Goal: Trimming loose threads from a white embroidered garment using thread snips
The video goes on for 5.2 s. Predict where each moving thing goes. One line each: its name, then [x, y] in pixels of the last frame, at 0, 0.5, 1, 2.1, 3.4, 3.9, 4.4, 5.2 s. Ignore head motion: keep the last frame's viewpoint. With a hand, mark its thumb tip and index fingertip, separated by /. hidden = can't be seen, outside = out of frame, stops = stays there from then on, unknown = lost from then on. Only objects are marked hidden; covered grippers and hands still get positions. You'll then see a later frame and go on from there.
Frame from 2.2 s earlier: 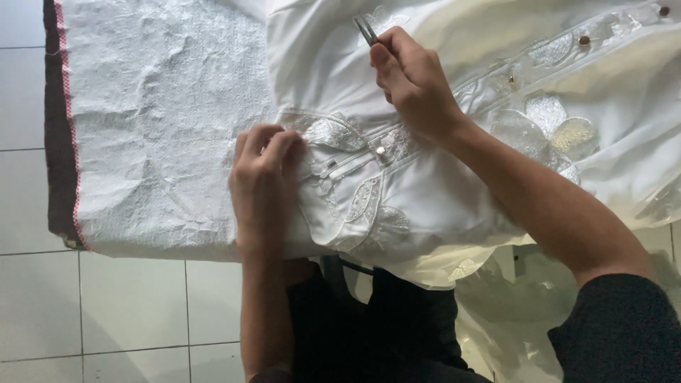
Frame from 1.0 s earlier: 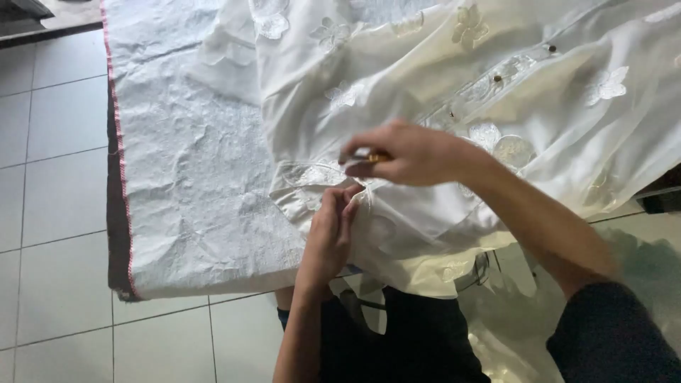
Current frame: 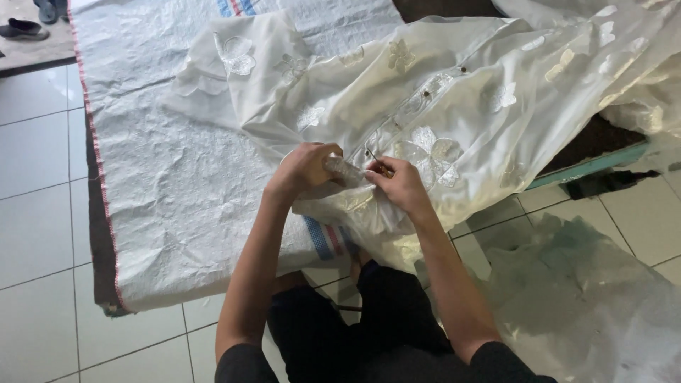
thread snips with yellow handle: [378, 163] [374, 167] [353, 160] [376, 169] [375, 181] [362, 189] [359, 186] [341, 209]
left hand: [340, 180]/[344, 158] [334, 164]/[338, 160] [327, 156]/[332, 151] [337, 162]/[338, 157] [348, 174]/[350, 171] [350, 175]/[352, 174] [353, 176]/[351, 176] [287, 161]/[285, 162]
right hand: [363, 178]/[365, 170] [355, 179]/[362, 171] [351, 171]/[357, 164] [355, 186]/[372, 179] [367, 193]/[380, 181] [358, 201]/[366, 192] [361, 197]/[366, 197] [338, 224]/[346, 211]

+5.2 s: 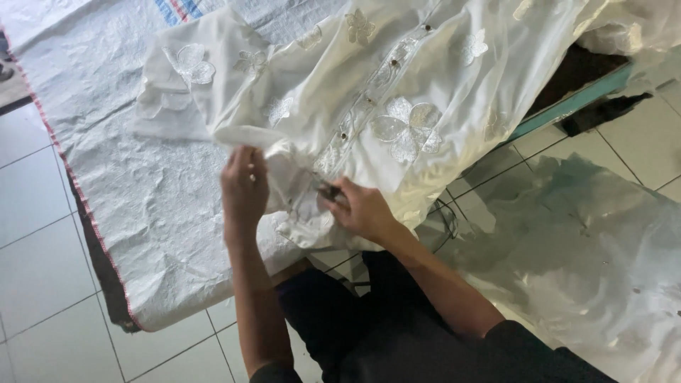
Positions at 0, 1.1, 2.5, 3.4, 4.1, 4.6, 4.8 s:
thread snips with yellow handle: [329, 191] [332, 232] [377, 171] [346, 177] [338, 172] [335, 170] [329, 168]
left hand: [262, 155]/[261, 156] [249, 196]/[232, 197] [318, 158]/[315, 158] [318, 162]/[314, 158] [315, 160]/[313, 157] stops
right hand: [328, 207]/[334, 192] [333, 240]/[324, 223] [365, 183]/[375, 175] [337, 192]/[347, 177] [336, 180]/[345, 173] [335, 180]/[345, 173] [331, 178]/[339, 174]

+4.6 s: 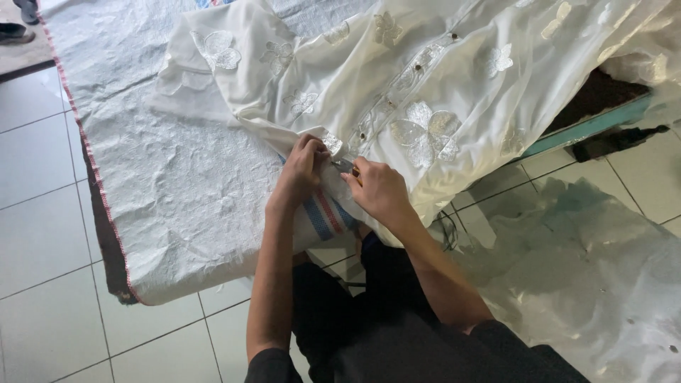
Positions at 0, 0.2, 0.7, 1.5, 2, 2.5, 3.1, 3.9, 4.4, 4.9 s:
thread snips with yellow handle: [347, 167] [341, 164] [357, 156] [349, 167] [354, 166] [357, 167] [486, 204] hidden hidden hidden
left hand: [329, 152]/[327, 155] [329, 150]/[324, 151] [329, 153]/[328, 154] [319, 143]/[315, 150] [330, 159]/[324, 159] [309, 143]/[310, 148] [318, 168]/[324, 150] [297, 211]/[277, 217] [276, 205]/[259, 205] [269, 207]/[257, 202]
right hand: [346, 177]/[356, 171] [342, 174]/[350, 171] [349, 161]/[359, 167] [346, 178]/[358, 175] [348, 177]/[360, 177] [351, 175]/[361, 175] [471, 201]/[473, 205] [418, 249]/[422, 236] [417, 266]/[421, 264] [465, 225]/[459, 231]

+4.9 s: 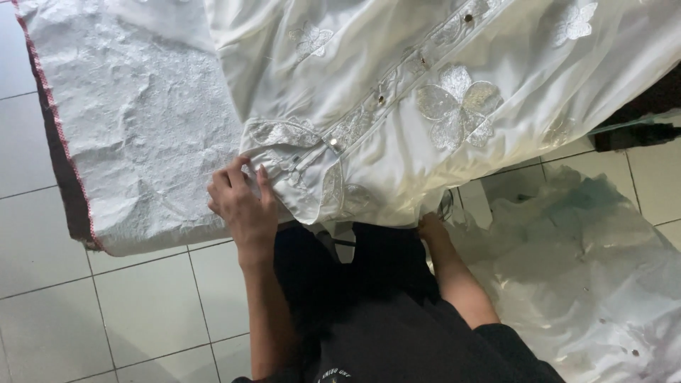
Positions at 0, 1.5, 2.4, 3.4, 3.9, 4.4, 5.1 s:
white embroidered garment: [443, 43] [437, 49] [440, 41] [446, 50] [448, 54] [451, 66] [483, 61]
thread snips with yellow handle: hidden [339, 75] [292, 53] [351, 25] [340, 22] [366, 43] [442, 144]
left hand: [260, 169]/[246, 160] [279, 46]/[276, 48] [279, 40]/[275, 42] [310, 119]/[292, 114] [311, 122]/[301, 105] [326, 115]/[323, 108] [410, 145]/[404, 133]
right hand: [469, 208]/[462, 213] [324, 100]/[345, 90] [291, 58]/[305, 65] [358, 20]/[340, 35] [348, 18]/[329, 30] [366, 61]/[361, 65] [440, 154]/[442, 158]

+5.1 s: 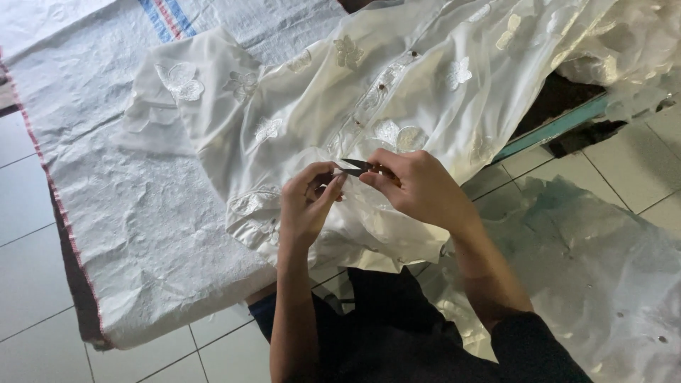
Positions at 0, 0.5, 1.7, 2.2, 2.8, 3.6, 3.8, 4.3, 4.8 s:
thread snips with yellow handle: [364, 168] [350, 173] [351, 174] [352, 177] [362, 173] [369, 189] [374, 190] [372, 193] [371, 197]
left hand: [344, 176]/[340, 169] [341, 177]/[338, 169] [344, 183]/[338, 175] [347, 186]/[342, 175] [350, 186]/[347, 177] [351, 186]/[356, 176] [354, 187]/[358, 178] [354, 190]/[358, 179] [352, 195]/[356, 185]
right hand: [364, 175]/[369, 179] [356, 176]/[362, 185] [352, 185]/[359, 173] [355, 186]/[357, 171] [366, 181]/[370, 169] [375, 197]/[377, 192] [379, 195]/[379, 196] [378, 201]/[380, 200] [374, 206]/[380, 202]

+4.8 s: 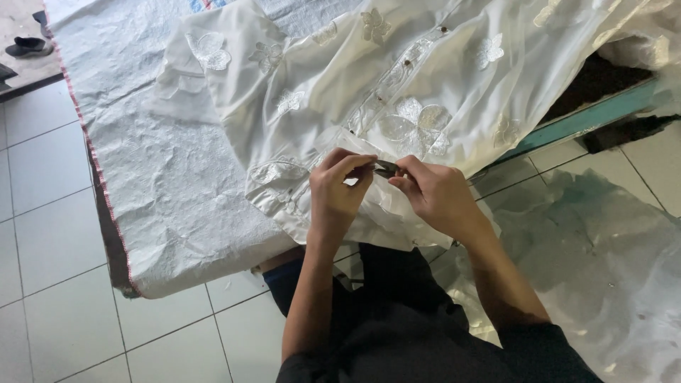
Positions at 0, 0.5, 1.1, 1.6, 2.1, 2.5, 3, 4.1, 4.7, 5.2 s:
white embroidered garment: [395, 83] [394, 83] [388, 85] [395, 85] [398, 81] [376, 90] [329, 80] [373, 81] [371, 75] [370, 71]
thread snips with yellow handle: [388, 169] [388, 170] [390, 166] [510, 189] [416, 141] [330, 97] [225, 69] [296, 22] [240, 82] [247, 66]
left hand: [370, 167]/[374, 157] [370, 166]/[374, 157] [370, 167]/[371, 160] [337, 168]/[334, 158] [157, 102]/[162, 121] [98, 89]/[88, 87] [158, 55]/[164, 59] [202, 83]/[176, 46] [197, 69]/[185, 46] [210, 63]/[208, 48]
right hand: [391, 179]/[397, 176] [391, 177]/[398, 175] [394, 173]/[393, 173] [492, 190]/[508, 176] [617, 194]/[611, 214] [308, 84]/[307, 88] [190, 75]/[191, 49] [277, 22]/[274, 30] [226, 84]/[213, 57] [226, 70]/[230, 73]

